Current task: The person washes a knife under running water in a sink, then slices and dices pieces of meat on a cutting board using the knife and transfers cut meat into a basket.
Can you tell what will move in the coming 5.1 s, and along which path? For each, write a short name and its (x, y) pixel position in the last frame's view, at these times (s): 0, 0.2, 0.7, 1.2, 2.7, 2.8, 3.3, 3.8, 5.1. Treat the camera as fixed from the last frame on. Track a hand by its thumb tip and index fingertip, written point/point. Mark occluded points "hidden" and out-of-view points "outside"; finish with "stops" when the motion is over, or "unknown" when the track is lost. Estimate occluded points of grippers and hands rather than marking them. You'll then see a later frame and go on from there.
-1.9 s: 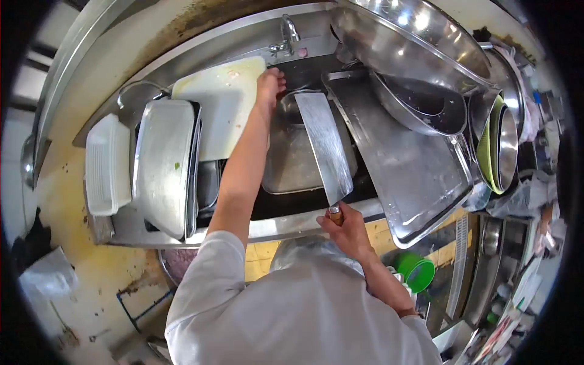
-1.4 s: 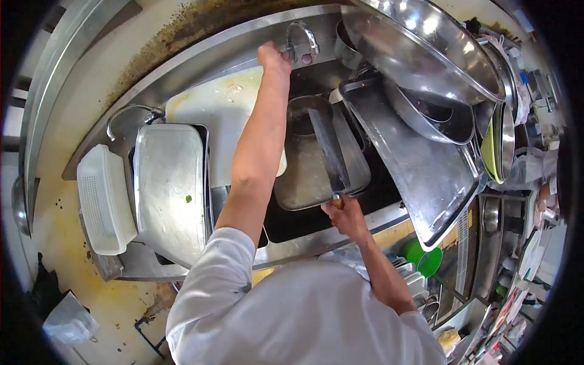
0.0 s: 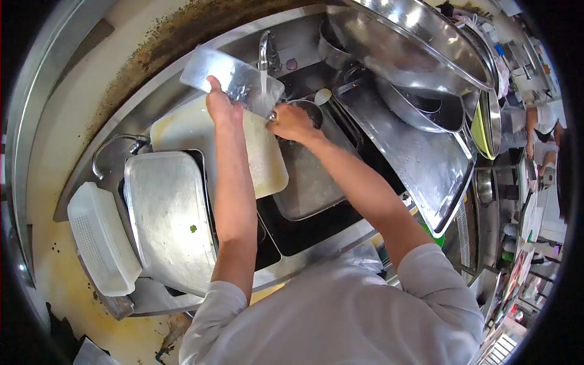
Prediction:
long cleaver with wooden handle: (239, 84) (248, 90) (266, 106) (262, 110) (279, 121) (269, 116) (273, 113) (285, 120) (316, 145)
left hand: (209, 76)/(223, 71) (216, 76)/(230, 71) (247, 90)/(258, 90) (242, 99)/(254, 97) (258, 104)/(273, 100) (248, 106)/(258, 103) (256, 102)/(265, 103) (262, 106)/(271, 103) (252, 82)/(255, 81)
right hand: (266, 126)/(279, 121) (266, 136)/(276, 134) (285, 156)/(297, 150) (293, 151)/(300, 148) (295, 174)/(299, 173) (300, 157)/(304, 153) (295, 160)/(300, 154) (309, 164)/(315, 159) (342, 195)/(347, 189)

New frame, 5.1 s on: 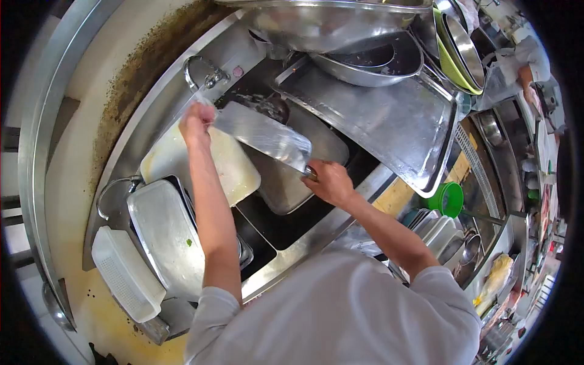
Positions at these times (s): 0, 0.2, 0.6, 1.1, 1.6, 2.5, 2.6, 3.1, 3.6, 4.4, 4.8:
long cleaver with wooden handle: (267, 139) (326, 149) (499, 192) (469, 218) (492, 204) (533, 186) (535, 190) (537, 211) (541, 229) (542, 248) (545, 242)
chrome faucet with lever handle: (210, 78) (208, 76) (211, 85) (370, 78) hidden hidden hidden hidden hidden hidden hidden
left hand: (200, 103)/(204, 100) (206, 83)/(203, 73) (217, 110)/(213, 97) (382, 74)/(362, 71) (506, 129)/(501, 131) (534, 175)/(532, 174) (536, 179)/(535, 178) (538, 191)/(536, 191) (545, 214)/(543, 214) (543, 237)/(542, 236) (545, 227)/(544, 221)
right hand: (307, 179)/(312, 171) (362, 205)/(369, 199) (460, 235)/(459, 238) (462, 229)/(459, 230) (486, 213)/(482, 217) (530, 185)/(527, 187) (533, 188)/(530, 189) (537, 208)/(534, 210) (541, 227)/(539, 227) (541, 251)/(539, 251) (544, 246)/(542, 247)

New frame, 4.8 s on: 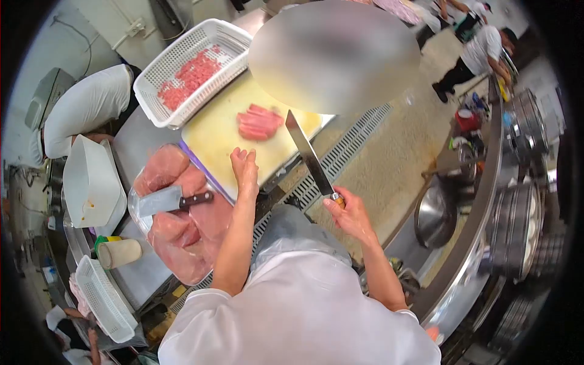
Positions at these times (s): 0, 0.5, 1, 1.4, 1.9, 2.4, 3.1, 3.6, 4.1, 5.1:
long cleaver with wooden handle: (311, 157) (280, 103) (285, 85) (281, 95) (267, 100) (267, 101) (249, 101) (247, 101) (251, 99) (249, 96)
bunch of raw meat strips: (259, 122) (259, 121) (260, 110) (263, 110) (256, 116) (254, 110) stops
left hand: (252, 147)/(239, 146) (256, 130)/(236, 133) (271, 120)/(245, 109) (269, 126)/(246, 105) (267, 134)/(247, 111) (268, 129)/(251, 109) (259, 117)/(253, 112) (262, 122)/(252, 116) (261, 118)/(252, 111) (251, 115)/(244, 112)
right hand: (325, 200)/(330, 191) (296, 122)/(300, 121) (317, 100)/(311, 100) (309, 102)/(307, 105) (299, 108)/(301, 111) (298, 109)/(300, 110) (280, 108)/(280, 109) (277, 107)/(280, 110) (277, 106)/(283, 111) (280, 98)/(285, 102)

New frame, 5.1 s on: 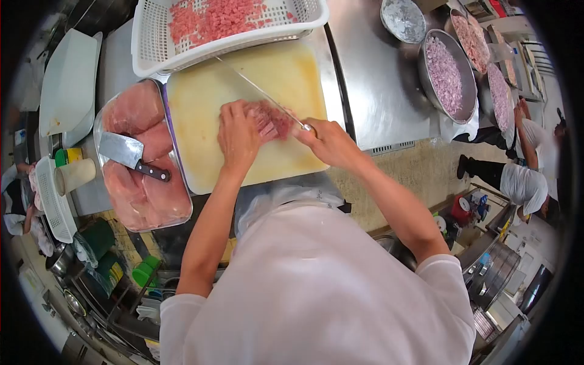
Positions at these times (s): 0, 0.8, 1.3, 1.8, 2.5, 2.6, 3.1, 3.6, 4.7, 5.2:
long cleaver with wooden handle: (263, 94) (230, 96) (227, 96) (271, 100) (282, 125) (278, 123) (258, 110) (250, 100) (249, 113) (245, 109)
left hand: (253, 114)/(248, 105) (249, 118)/(244, 105) (249, 118)/(244, 111) (256, 138)/(245, 111) (252, 119)/(245, 108) (252, 117)/(248, 110) (253, 119)/(246, 111) (251, 118)/(247, 110) (241, 119)/(237, 111) (241, 119)/(236, 112)
right hand: (297, 131)/(302, 129) (261, 123)/(269, 118) (254, 121)/(259, 120) (298, 131)/(302, 139) (314, 173)/(318, 173) (305, 169)/(308, 165) (283, 152)/(290, 144) (272, 138)/(279, 133) (281, 147)/(290, 149) (278, 142)/(290, 144)

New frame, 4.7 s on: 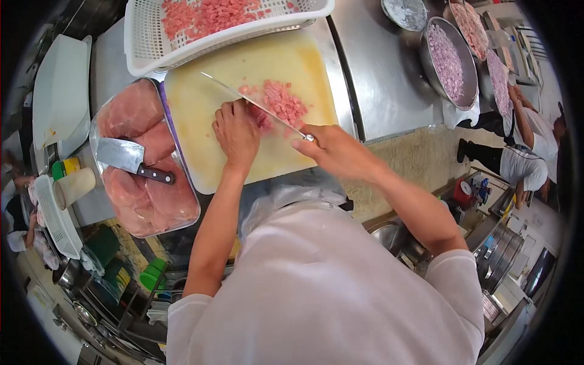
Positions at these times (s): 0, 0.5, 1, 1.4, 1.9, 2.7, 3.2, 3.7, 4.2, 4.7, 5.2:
long cleaver with wooden handle: (258, 107) (252, 103) (250, 101) (248, 104) (270, 112) (254, 101) (252, 106) (250, 105) (259, 106) (223, 94) (221, 101)
left hand: (247, 113)/(242, 106) (247, 113)/(241, 107) (246, 115)/(241, 108) (259, 123)/(241, 108) (258, 130)/(233, 105) (258, 117)/(244, 106) (251, 115)/(243, 107) (241, 112)/(234, 108) (241, 113)/(237, 109) (239, 116)/(236, 111) (241, 118)/(233, 112)
right hand: (295, 141)/(303, 142) (290, 136)/(301, 137) (285, 133)/(292, 134) (283, 136)/(292, 125) (309, 150)/(309, 143) (291, 145)/(300, 143) (283, 155)/(290, 154) (277, 149)/(286, 150) (293, 140)/(300, 145) (260, 125)/(268, 122) (256, 129)/(265, 124)

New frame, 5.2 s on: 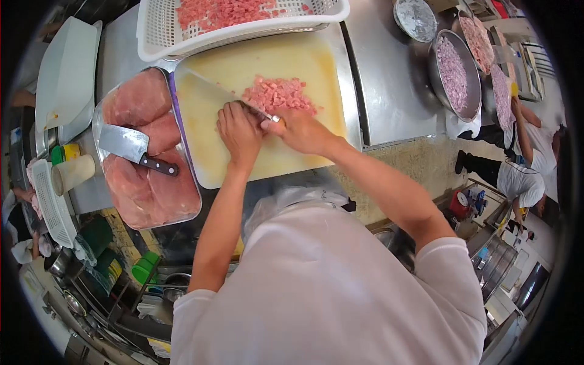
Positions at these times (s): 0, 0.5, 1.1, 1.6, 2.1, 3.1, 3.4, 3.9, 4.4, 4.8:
long cleaver with wooden handle: (233, 96) (252, 105) (247, 98) (244, 103) (255, 119) (229, 102) (247, 131) (232, 130) (217, 112) (222, 123)
left hand: (251, 114)/(243, 108) (254, 117)/(248, 106) (251, 113)/(246, 106) (244, 113)/(240, 107) (238, 118)/(236, 114) (234, 123)/(231, 116) (235, 125)/(230, 119) (227, 129)/(224, 124) stops
right hand: (266, 126)/(274, 122) (278, 150)/(285, 146) (265, 141)/(272, 140) (275, 142)/(286, 153) (295, 155)/(303, 153) (256, 139)/(266, 135) (277, 173)/(289, 171) (264, 174)/(281, 172) (243, 149)/(260, 147) (245, 162)/(258, 156)

